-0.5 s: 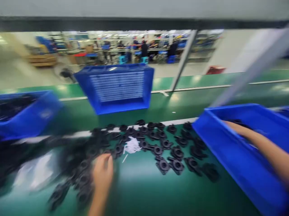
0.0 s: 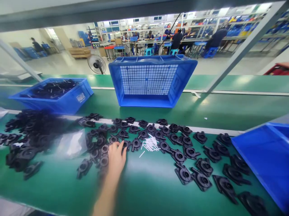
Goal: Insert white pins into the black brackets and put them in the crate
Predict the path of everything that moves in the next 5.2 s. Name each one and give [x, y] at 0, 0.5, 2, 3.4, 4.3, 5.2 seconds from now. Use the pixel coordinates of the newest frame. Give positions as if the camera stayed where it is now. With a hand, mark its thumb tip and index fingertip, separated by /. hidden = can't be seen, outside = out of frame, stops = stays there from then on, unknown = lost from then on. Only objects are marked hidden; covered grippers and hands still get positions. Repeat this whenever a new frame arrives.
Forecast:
black plastic bracket: [125, 145] [120, 146] [150, 163] [149, 163] stops
left hand: [125, 148]/[124, 142] [122, 145]/[121, 144] [147, 162]/[149, 160] [147, 162]/[148, 160] [147, 161]/[148, 158] [146, 161]/[147, 157]

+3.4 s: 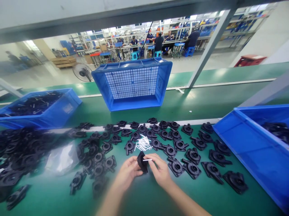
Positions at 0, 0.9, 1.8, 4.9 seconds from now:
black plastic bracket: [142, 162] [142, 161] [141, 161] outside
right hand: [150, 161]/[145, 158] [151, 163]/[147, 155] [150, 165]/[147, 156] outside

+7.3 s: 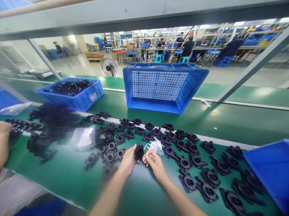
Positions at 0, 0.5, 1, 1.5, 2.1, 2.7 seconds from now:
black plastic bracket: [139, 152] [140, 153] [140, 154] [141, 158] [129, 146] [136, 150]
white pin: hidden [143, 157] [142, 158] [139, 153] [135, 147] hidden
left hand: [137, 145]/[139, 151] [138, 146]/[140, 153] [140, 148]/[137, 155] [142, 151]/[137, 156] [126, 143]/[126, 145] [137, 150]/[135, 150]
right hand: [146, 154]/[146, 156] [143, 159]/[143, 160] [142, 159]/[142, 161] [142, 161]/[145, 165] [137, 168]/[136, 164] [153, 164]/[150, 163]

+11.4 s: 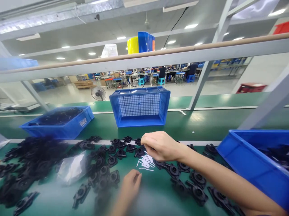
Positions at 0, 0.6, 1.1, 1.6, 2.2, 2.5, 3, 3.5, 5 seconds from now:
black plastic bracket: [114, 178] [114, 178] [114, 178] [113, 176] [138, 173] [137, 172] [138, 173] [138, 174] hidden
left hand: [141, 174]/[141, 179] [141, 175]/[141, 179] [139, 174]/[140, 178] [114, 175]/[112, 178] [136, 167]/[139, 172] [136, 167]/[137, 174] [137, 168]/[136, 176] [137, 170]/[136, 177] unknown
right hand: [148, 146]/[143, 148] [151, 166]/[151, 168] [152, 171]/[147, 171] [138, 190]/[138, 190] [145, 174]/[144, 177] [143, 175]/[142, 179] [142, 175]/[142, 179] [142, 176]/[142, 181] unknown

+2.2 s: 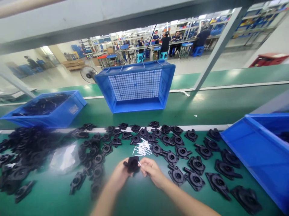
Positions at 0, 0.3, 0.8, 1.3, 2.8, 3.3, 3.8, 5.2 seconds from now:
black plastic bracket: [133, 165] [132, 163] [133, 165] [133, 166] hidden hidden hidden [145, 171]
white pin: [139, 164] [137, 165] [137, 166] [136, 168] hidden hidden hidden [140, 174]

